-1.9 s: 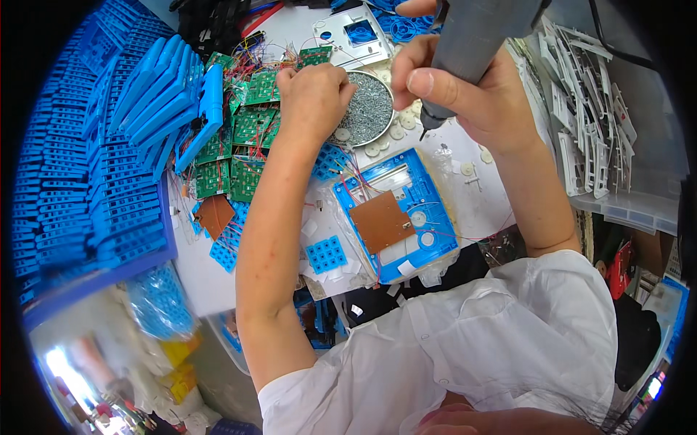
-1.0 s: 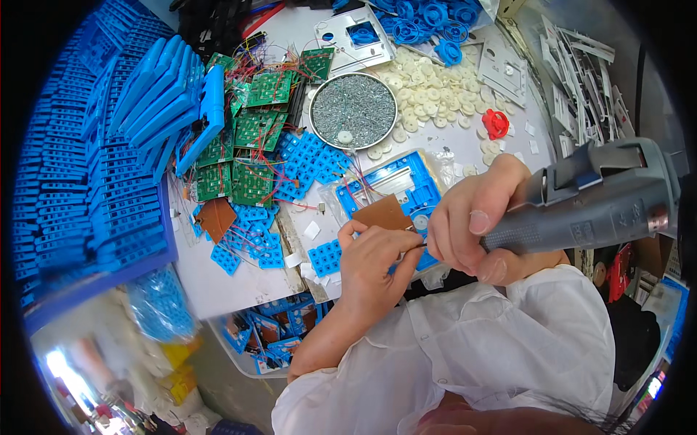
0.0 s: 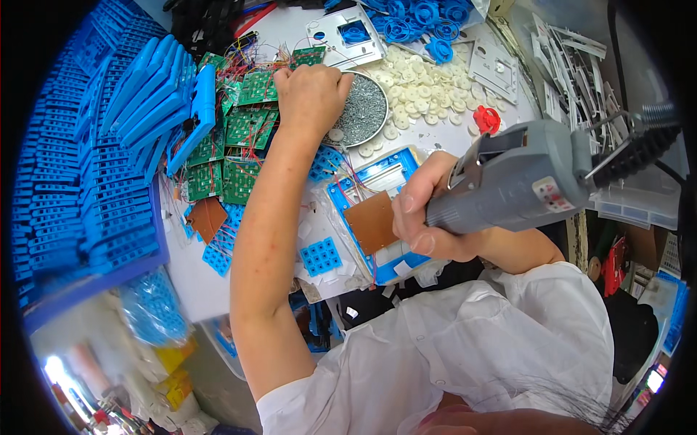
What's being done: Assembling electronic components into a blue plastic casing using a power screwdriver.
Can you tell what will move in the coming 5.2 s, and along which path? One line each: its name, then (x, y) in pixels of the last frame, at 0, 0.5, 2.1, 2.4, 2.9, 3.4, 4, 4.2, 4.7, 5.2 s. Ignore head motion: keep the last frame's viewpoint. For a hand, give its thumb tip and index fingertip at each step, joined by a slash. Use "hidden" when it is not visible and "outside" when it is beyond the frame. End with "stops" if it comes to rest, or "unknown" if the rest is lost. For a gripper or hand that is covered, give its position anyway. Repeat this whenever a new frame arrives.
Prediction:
gray electric screwdriver: (512, 183) (473, 203) (509, 169) (539, 167) (561, 138) (575, 149) (481, 133) (473, 156) (451, 177) (505, 149)
left hand: (347, 82)/(334, 86) (337, 79)/(322, 85) (393, 221)/(388, 220) (392, 221)/(390, 213) (403, 200)/(401, 194) (404, 202)/(402, 197) (352, 118)/(349, 115) (361, 108)/(355, 112) (347, 188)/(344, 192) (377, 232)/(373, 231)
right hand: (404, 250)/(402, 203) (380, 264)/(376, 226) (409, 228)/(414, 182) (441, 224)/(441, 163) (469, 183)/(466, 127) (481, 189)/(476, 127) (386, 190)/(395, 151) (373, 209)/(385, 172) (365, 212)/(376, 189) (393, 233)/(391, 180)

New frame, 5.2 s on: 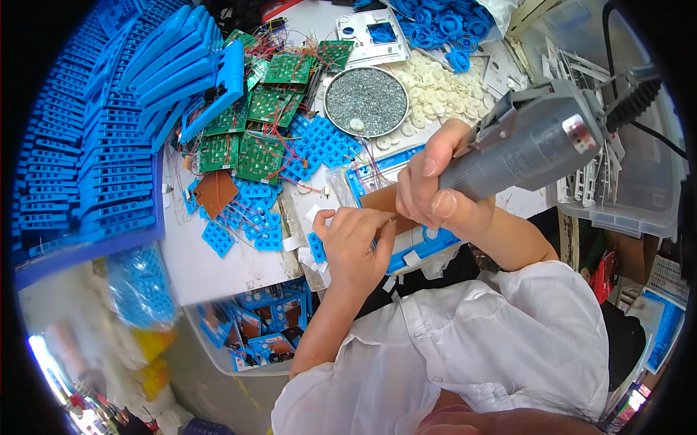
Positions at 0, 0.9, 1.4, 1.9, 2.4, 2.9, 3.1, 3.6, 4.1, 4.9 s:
gray electric screwdriver: (523, 147) (442, 131) (406, 168) (520, 57) (546, 91) stops
left hand: (389, 222)/(387, 219) (393, 248)/(380, 229) (394, 253)/(385, 232) (380, 254)/(383, 242) (404, 264)/(400, 256) (391, 253)/(389, 250) (390, 252)/(390, 248) (383, 258)/(385, 256) (383, 258)/(386, 256) (384, 265)/(385, 262)
right hand: (430, 206)/(429, 160) (359, 191)/(370, 161) (341, 223)/(343, 194) (447, 82)/(456, 30) (501, 186)/(517, 155) (405, 249)/(405, 240) stops

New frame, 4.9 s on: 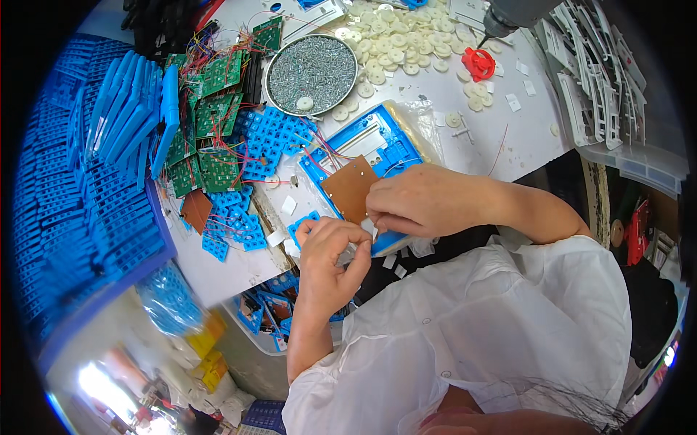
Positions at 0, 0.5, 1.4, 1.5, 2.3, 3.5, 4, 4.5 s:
small white adhesive backing paper: (369, 227) (369, 227) (369, 227) (369, 227) (395, 227) (389, 237) (382, 239) hidden
left hand: (366, 248)/(364, 246) (366, 249)/(364, 248) (366, 248)/(364, 245) (367, 247)/(365, 245) (385, 239)/(382, 238) (382, 244)/(380, 238) (377, 241)/(377, 236) (383, 244)/(384, 239)
right hand: (382, 228)/(382, 218) (383, 228)/(383, 217) (382, 228)/(381, 218) (382, 228)/(381, 218) (404, 239)/(412, 228) (401, 242)/(402, 233) (400, 245)/(399, 236) (408, 246)/(407, 230)

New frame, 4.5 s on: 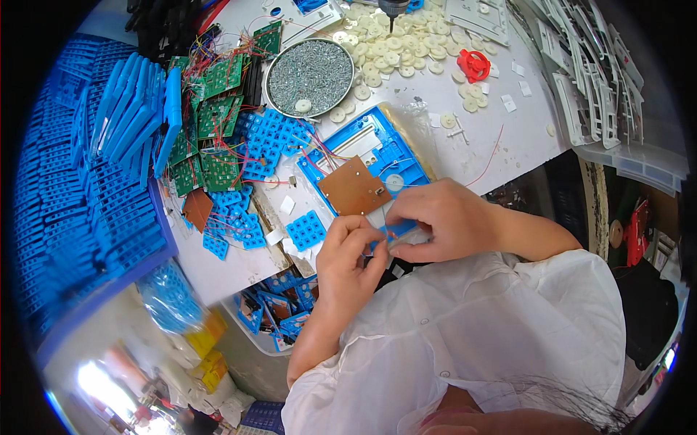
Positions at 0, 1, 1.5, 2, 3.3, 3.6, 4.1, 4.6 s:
left hand: (379, 243)/(380, 238) (374, 232)/(385, 242) (369, 230)/(365, 243) (369, 229)/(356, 239) (329, 256)/(329, 253) (361, 269)/(359, 266) (324, 249)/(317, 245) (363, 237)/(356, 228)
right hand: (403, 245)/(403, 230) (400, 243)/(383, 236) (408, 238)/(394, 229) (399, 247)/(383, 232) (404, 251)/(382, 228) (402, 244)/(385, 228) (381, 234)/(373, 227) (383, 234)/(372, 227)

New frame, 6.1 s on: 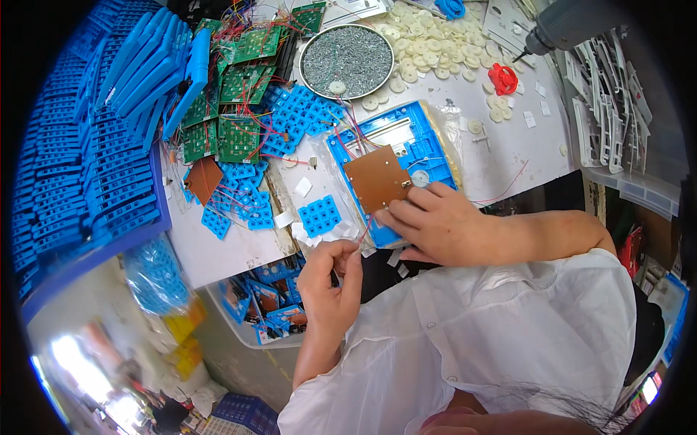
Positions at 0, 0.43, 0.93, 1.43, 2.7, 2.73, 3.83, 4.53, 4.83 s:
thin red lead wire: (365, 233) (367, 233) (364, 220) (389, 220) (413, 211) (413, 212) (428, 197) (412, 216) (412, 216)
left hand: (353, 253)/(351, 247) (360, 272)/(363, 252) (357, 268)/(365, 229) (384, 251)/(395, 220) (399, 242)/(405, 220) (401, 242)/(409, 220) (418, 246)/(440, 215) (385, 213)/(386, 189) (386, 192)/(374, 152)
right hand: (407, 256)/(382, 217) (417, 253)/(395, 221) (405, 256)/(384, 224) (415, 234)/(414, 219) (445, 226)/(447, 218) (444, 226)/(446, 218) (451, 214)/(461, 201) (366, 146)/(372, 139) (376, 144)/(379, 134)

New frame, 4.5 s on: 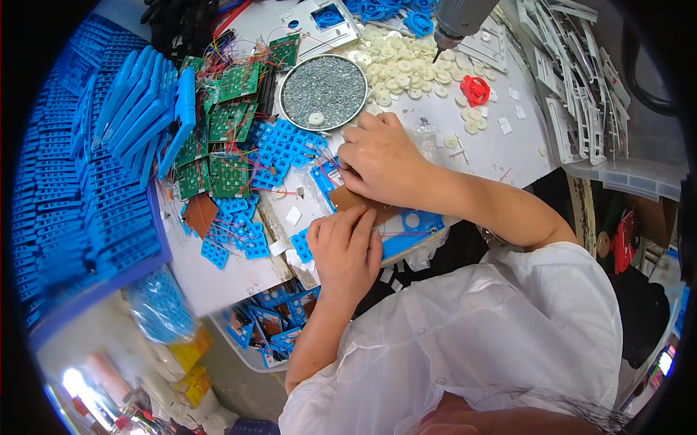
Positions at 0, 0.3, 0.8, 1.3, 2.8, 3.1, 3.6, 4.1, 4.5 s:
left hand: (373, 233)/(371, 212) (371, 214)/(356, 178) (369, 233)/(371, 193) (357, 226)/(366, 195) (366, 169)/(366, 165) (369, 172)/(368, 165) (365, 175)/(365, 170) (374, 181)/(378, 171) (374, 178)/(371, 171)
right hand: (349, 172)/(355, 165) (357, 170)/(359, 161) (365, 160)/(341, 161) (385, 170)/(383, 163) (389, 180)/(391, 173) (403, 198)/(394, 179) (403, 198)/(392, 181) (404, 198)/(392, 180) (412, 192)/(408, 176)

